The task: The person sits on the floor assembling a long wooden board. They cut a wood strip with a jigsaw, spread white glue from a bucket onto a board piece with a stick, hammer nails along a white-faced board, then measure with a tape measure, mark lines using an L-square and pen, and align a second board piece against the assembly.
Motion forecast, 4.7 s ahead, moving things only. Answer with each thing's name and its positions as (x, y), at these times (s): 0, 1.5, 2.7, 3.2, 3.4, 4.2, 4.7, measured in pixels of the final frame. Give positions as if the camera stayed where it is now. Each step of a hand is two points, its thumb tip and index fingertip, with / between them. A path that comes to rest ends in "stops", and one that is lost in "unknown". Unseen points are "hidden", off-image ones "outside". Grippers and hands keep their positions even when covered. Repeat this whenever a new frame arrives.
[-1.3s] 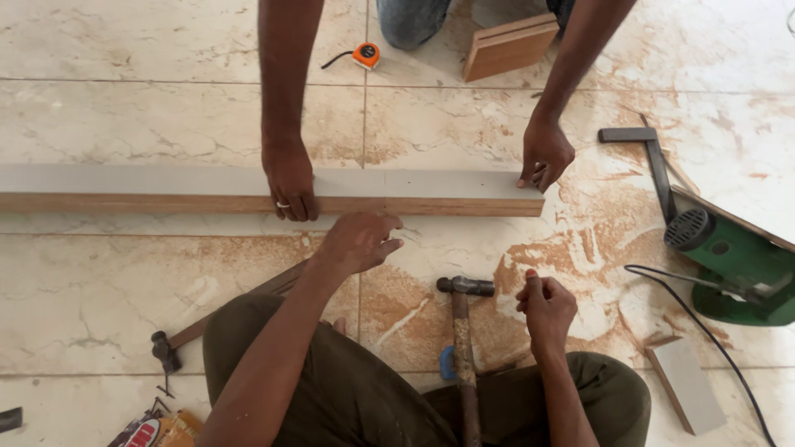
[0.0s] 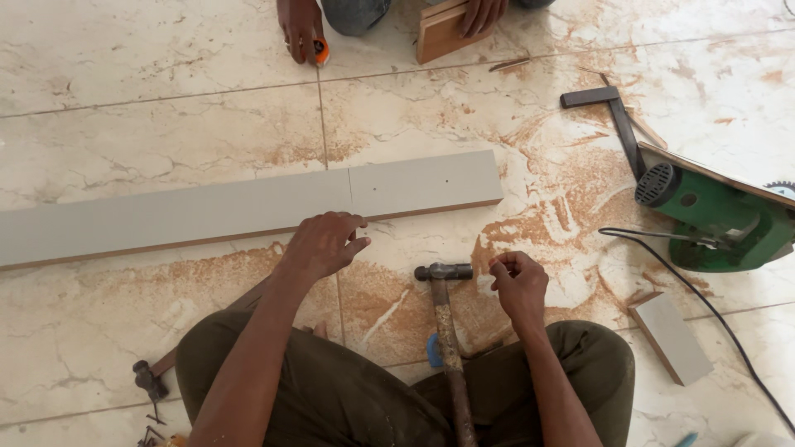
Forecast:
blue tape measure: (434, 350) (434, 350) (414, 325) (448, 285) (424, 209) (367, 180) (385, 201)
left hand: (368, 240)/(362, 229) (327, 257)/(318, 250) (418, 327)/(404, 333) (478, 316)/(480, 262) (442, 211)/(446, 207) (392, 168)/(385, 166) (405, 198)/(399, 192)
right hand: (495, 258)/(495, 262) (504, 262)/(509, 260) (411, 347)/(411, 295) (465, 285)/(447, 275) (497, 197)/(494, 201) (535, 151)/(523, 151) (603, 298)/(604, 305)

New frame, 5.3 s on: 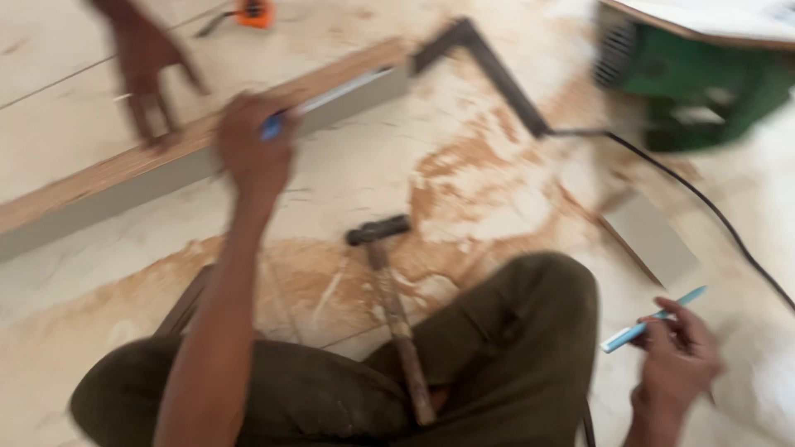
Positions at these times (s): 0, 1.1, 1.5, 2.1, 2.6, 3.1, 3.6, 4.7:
blue tape measure: (271, 127) (324, 98) (324, 97) (328, 96) (329, 96) (331, 96) (332, 97) hidden
light blue pen: (653, 319) (474, 52) (476, 52) (525, 32) (471, 71) (456, 61) (456, 58) (538, 81)
dark metal L-square: (492, 65) (492, 65) (492, 65) (492, 65) (492, 65) (492, 65) (492, 65) (507, 72)
left hand: (296, 118)/(282, 115) (341, 84)/(337, 82) (337, 89)/(338, 85) (335, 86)/(338, 85) (339, 86)/(341, 88) (339, 88)/(341, 88) (340, 87)/(341, 89) (322, 236)/(284, 220)
right hand: (651, 318)/(661, 302) (431, 46)/(433, 38) (431, 49)/(432, 38) outside/(484, 10) (424, 70)/(420, 57) (416, 65)/(408, 53) (419, 66)/(407, 55) (509, 108)/(537, 86)

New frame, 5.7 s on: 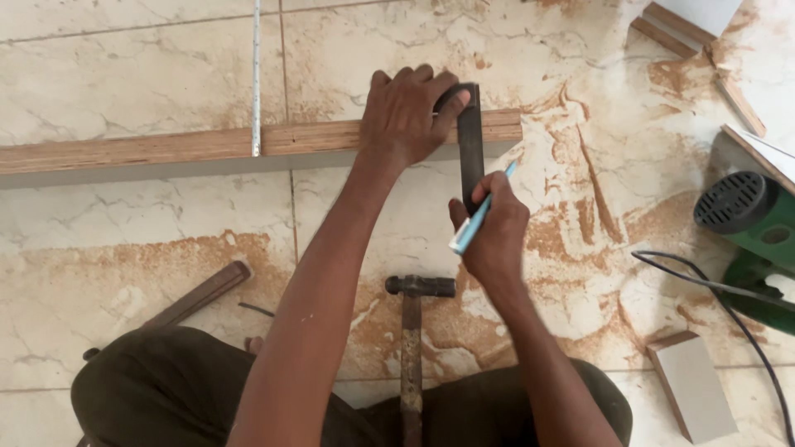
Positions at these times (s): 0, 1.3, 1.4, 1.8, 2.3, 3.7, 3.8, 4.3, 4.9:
light blue pen: (484, 207) (615, 182) (604, 177) (535, 151) (605, 265) (588, 270) (556, 265) (519, 242) outside
dark metal L-square: (471, 143) (475, 160) (475, 160) (477, 162) (478, 176) hidden hidden (474, 199) (452, 197)
long white-faced plywood board: (261, 148) (261, 148) (261, 148) (261, 148) (255, 168) (310, 205) stops
left hand: (460, 104)/(449, 85) (452, 115)/(449, 86) (451, 114)/(449, 85) (454, 116)/(451, 89) (459, 141)/(456, 108) unknown
right hand: (454, 202)/(481, 201) (562, 163)/(569, 149) (561, 161)/(562, 145) (509, 140)/(507, 118) (582, 234)/(581, 212) (593, 249)/(580, 230) (547, 241)/(545, 226) (501, 226)/(500, 211) (650, 412)/(676, 416)

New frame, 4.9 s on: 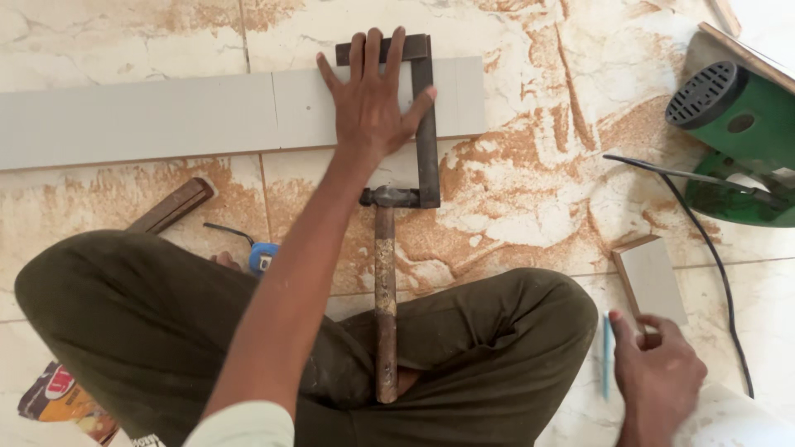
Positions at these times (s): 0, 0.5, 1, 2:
dark metal L-square: (425, 109) (423, 94) (418, 92) (406, 94)
left hand: (431, 84)/(396, 28) (416, 63)/(399, 7) (410, 57)/(392, 7) (399, 51)/(380, 26)
right hand: (611, 310)/(634, 313) (719, 250)/(677, 225) (691, 239)/(676, 208) (703, 203)/(700, 193)

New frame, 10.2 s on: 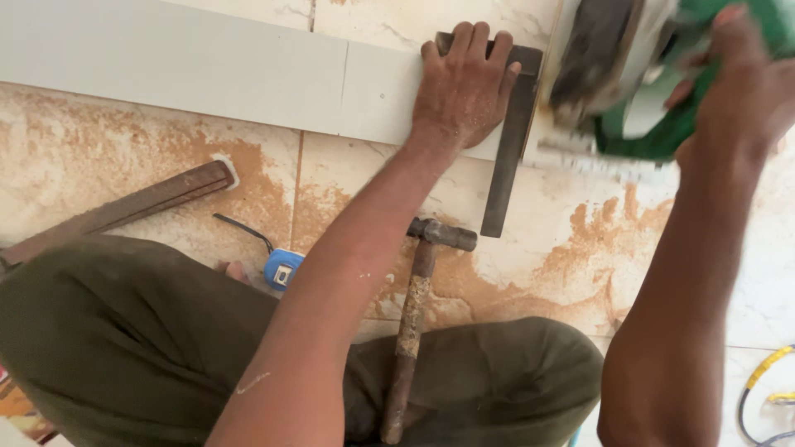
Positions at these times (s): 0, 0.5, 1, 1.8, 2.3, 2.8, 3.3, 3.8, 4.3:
dark metal L-square: (513, 127) (499, 129) (487, 132) (494, 127) (501, 135) (503, 132) (505, 128) (508, 131) (500, 130)
green power saw: (652, 68) (717, 208) (737, 237) stops
small white-faced offcut: hidden (548, 127) (548, 127) (703, 96) (645, 286) stops
short wide white-faced plywood piece: hidden hidden hidden hidden hidden hidden (597, 116) (584, 115) (564, 121)
right hand: (730, 28)/(719, 37) (771, 238)/(764, 225) (728, 292)/(709, 279) (646, 95)/(674, 113) unknown

